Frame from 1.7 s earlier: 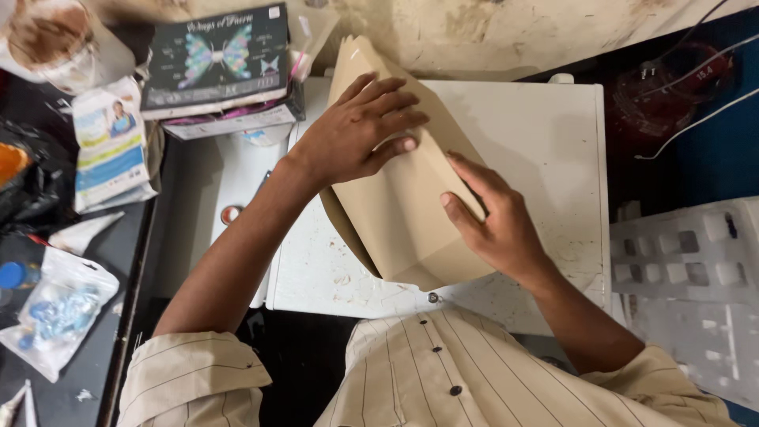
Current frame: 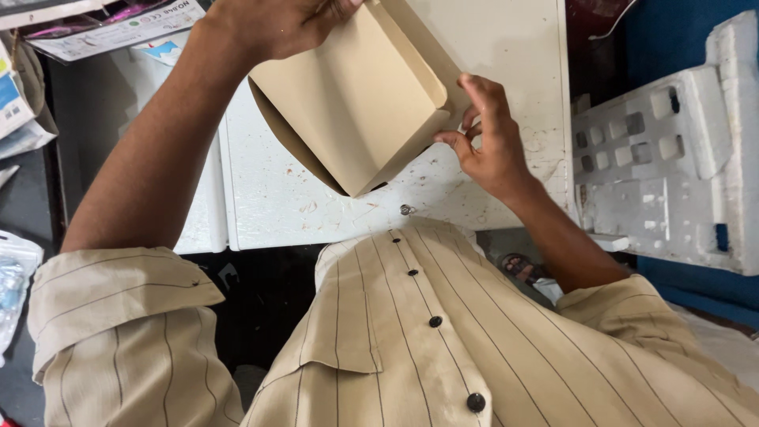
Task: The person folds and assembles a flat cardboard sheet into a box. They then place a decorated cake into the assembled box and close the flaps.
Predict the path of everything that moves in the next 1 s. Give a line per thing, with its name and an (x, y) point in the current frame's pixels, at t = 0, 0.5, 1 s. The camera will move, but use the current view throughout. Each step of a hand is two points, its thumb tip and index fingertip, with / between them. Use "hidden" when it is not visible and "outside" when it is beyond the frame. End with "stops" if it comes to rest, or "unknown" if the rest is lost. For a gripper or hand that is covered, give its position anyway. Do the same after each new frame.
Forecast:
tan cardboard box: (353, 77) (351, 66) (332, 46)
right hand: (438, 128)/(461, 74) (450, 115)/(466, 77) outside

